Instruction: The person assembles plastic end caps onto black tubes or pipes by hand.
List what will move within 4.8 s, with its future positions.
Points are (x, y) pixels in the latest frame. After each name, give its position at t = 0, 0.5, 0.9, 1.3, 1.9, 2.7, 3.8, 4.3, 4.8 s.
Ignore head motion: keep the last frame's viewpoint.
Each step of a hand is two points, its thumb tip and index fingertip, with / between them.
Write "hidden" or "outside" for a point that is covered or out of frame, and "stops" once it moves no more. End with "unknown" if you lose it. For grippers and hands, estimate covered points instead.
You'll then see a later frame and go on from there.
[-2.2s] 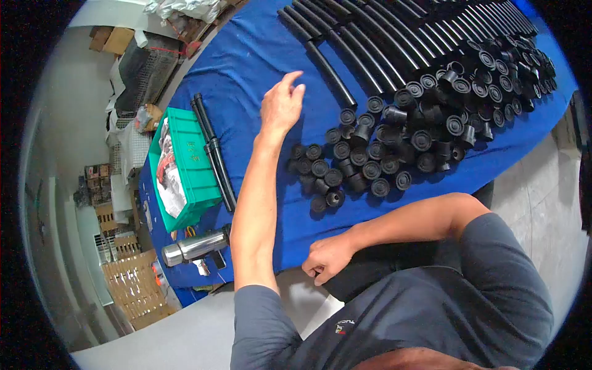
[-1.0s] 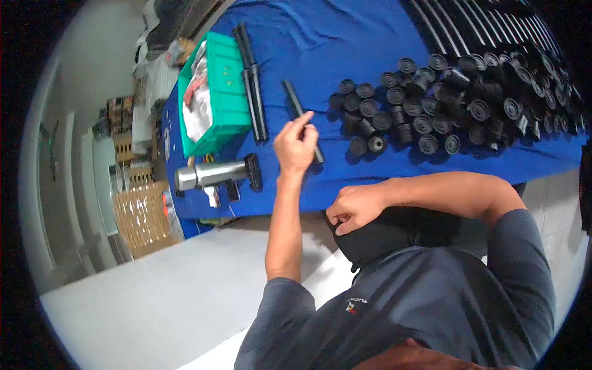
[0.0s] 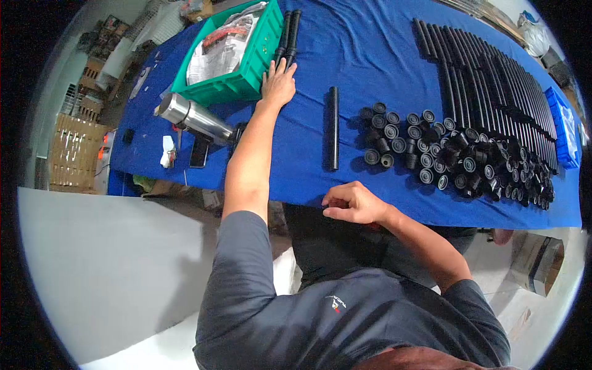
black plastic tube: (333, 129) (333, 129) (333, 129) (333, 129) (333, 129) (333, 129) (329, 143) stops
black plastic end cap: hidden hidden hidden hidden hidden hidden (504, 153) (515, 156) (396, 182)
left hand: (292, 79)/(294, 64) (293, 66)/(293, 56) (299, 42)/(289, 38) (289, 44)/(285, 43) (277, 34)/(274, 27) (311, 83)/(302, 72) (339, 140)/(339, 128) stops
right hand: (328, 213)/(329, 206) (327, 214)/(328, 206) (329, 212)/(327, 203) (330, 210)/(329, 202) (330, 212)/(328, 203) (329, 215)/(331, 209) (498, 157)/(507, 154) (507, 158)/(519, 152) (391, 192)/(401, 174)

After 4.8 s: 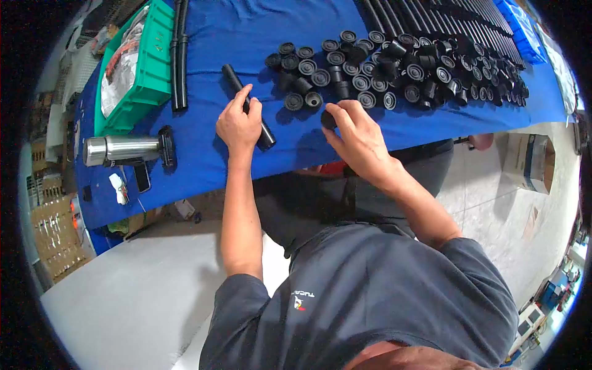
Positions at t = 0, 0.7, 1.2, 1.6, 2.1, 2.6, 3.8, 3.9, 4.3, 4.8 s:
black plastic tube: (249, 106) (240, 117) (278, 171) (309, 171) (322, 194) (316, 198) (301, 186) (302, 190) (279, 187) (253, 183)
left hand: (253, 99)/(249, 87) (243, 109)/(241, 95) (276, 151)/(275, 143) (298, 175)/(290, 154) (321, 211)/(314, 192) (319, 218)/(319, 199) (278, 203)/(299, 180) (283, 209)/(302, 184) (294, 195)/(291, 167) (281, 182)/(273, 160)
right hand: (328, 132)/(330, 109) (324, 197)/(332, 135) (338, 187)/(322, 144) (331, 188)/(329, 163) (343, 203)/(335, 182) (339, 205)/(337, 187) (326, 193)/(320, 172) (327, 196)/(323, 176) (324, 199)/(335, 172) (332, 132)/(337, 114)

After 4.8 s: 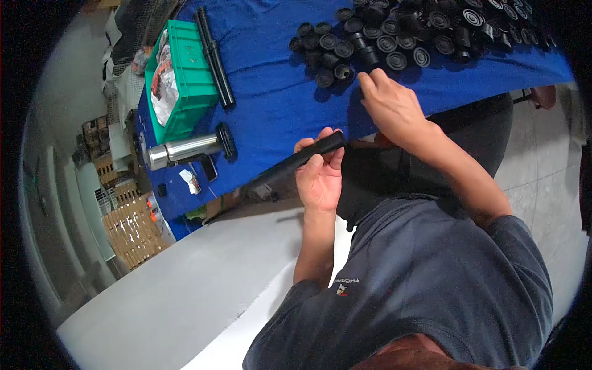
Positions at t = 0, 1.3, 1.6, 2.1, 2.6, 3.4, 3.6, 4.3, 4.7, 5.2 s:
black plastic tube: (296, 162) (317, 141) (326, 118) (326, 113) (325, 116) (327, 116) (327, 117) (328, 117) (326, 114) (320, 117)
black plastic end cap: (368, 91) (381, 131) (393, 117) (390, 106) (390, 112) (389, 118) stops
left hand: (317, 159)/(308, 139) (346, 139)/(341, 123) (333, 121)/(333, 100) (314, 115)/(315, 104) (314, 120)/(313, 105) stops
right hand: (368, 100)/(368, 81) (380, 142)/(375, 119) (386, 130)/(385, 107) (375, 119)/(377, 96) (372, 124)/(373, 104) (369, 128)/(369, 113) (369, 124)/(368, 115) (368, 127)/(367, 116) (366, 124)/(368, 111) (366, 122)/(366, 112)

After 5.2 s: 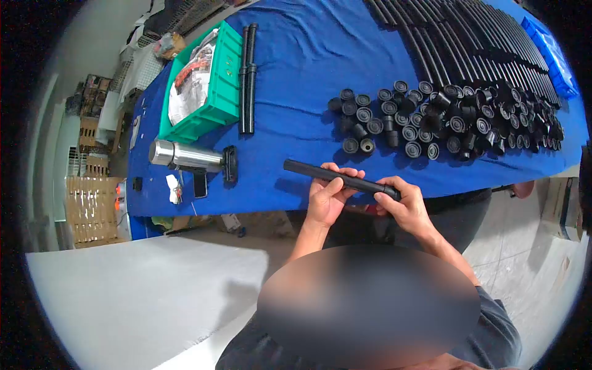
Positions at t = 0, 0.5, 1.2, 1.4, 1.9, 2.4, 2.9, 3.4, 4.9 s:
black plastic tube: (340, 179) (341, 177) (343, 178) (344, 178) (345, 178) (346, 176) (340, 193) (269, 84) (250, 44)
black plastic end cap: (392, 193) (393, 193) (395, 196) (394, 200) (395, 197) (399, 191) (398, 189) (285, 46) (255, 24)
left hand: (339, 180)/(337, 166) (342, 181)/(339, 169) (340, 182)/(341, 166) (341, 178)/(342, 166) (340, 178)/(342, 165) (342, 175)/(346, 164) (341, 205)/(346, 185) (278, 87)/(263, 79) (268, 27)/(252, 30)
right hand: (378, 194)/(379, 186) (378, 196)/(378, 186) (379, 199)/(378, 188) (377, 198)/(382, 181) (380, 197)/(386, 180) (382, 193)/(383, 180) (381, 198)/(377, 184) (329, 251)/(321, 246) (327, 228)/(314, 234)

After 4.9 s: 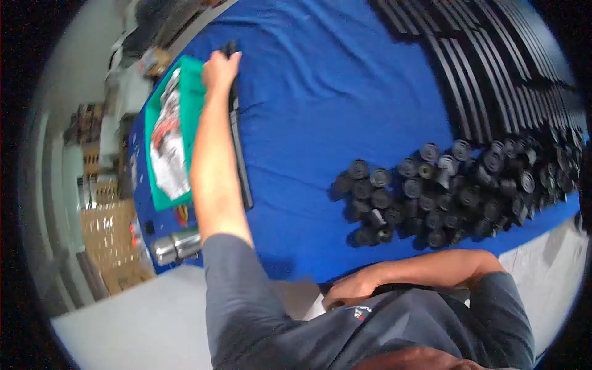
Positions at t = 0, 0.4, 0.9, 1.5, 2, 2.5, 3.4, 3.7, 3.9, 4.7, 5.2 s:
pair of black plastic tubes: (393, 18) (393, 18) (371, 14) (305, 94) (304, 191) stops
left hand: (240, 53)/(222, 60) (375, 30)/(393, 4) (393, 22)/(376, 2) (315, 120)/(317, 98) (326, 226)/(320, 208) (328, 227)/(320, 210) (327, 229)/(318, 212) unknown
right hand: (341, 317)/(330, 315) (341, 321)/(329, 314) (342, 320)/(331, 313) (344, 324)/(336, 315) (342, 312)/(343, 306) (405, 242)/(401, 234) (373, 248)/(376, 237) (372, 245)/(376, 236) (370, 248)/(374, 239) (357, 227)/(365, 217) (348, 228)/(355, 222)

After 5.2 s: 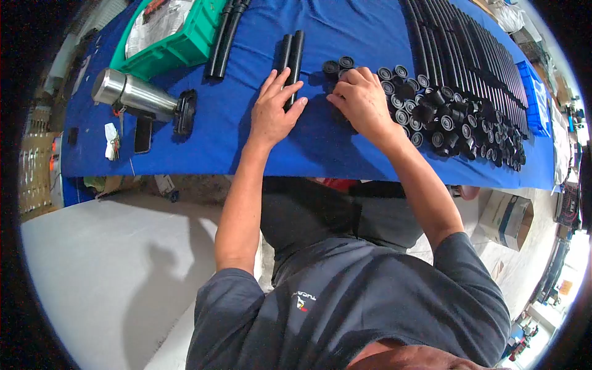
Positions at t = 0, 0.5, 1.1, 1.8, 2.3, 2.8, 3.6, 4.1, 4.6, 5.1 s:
black plastic end cap: hidden hidden hidden hidden hidden hidden hidden (421, 85) (380, 151) (376, 147)
right hand: (332, 98)/(340, 93) (351, 56)/(347, 44) (346, 65)/(346, 59) (329, 71)/(327, 67) (467, 106)/(438, 92) (526, 295)/(518, 308) (417, 99)/(425, 85) (417, 95)/(417, 87) (385, 152)/(386, 145) (382, 141)/(387, 143)

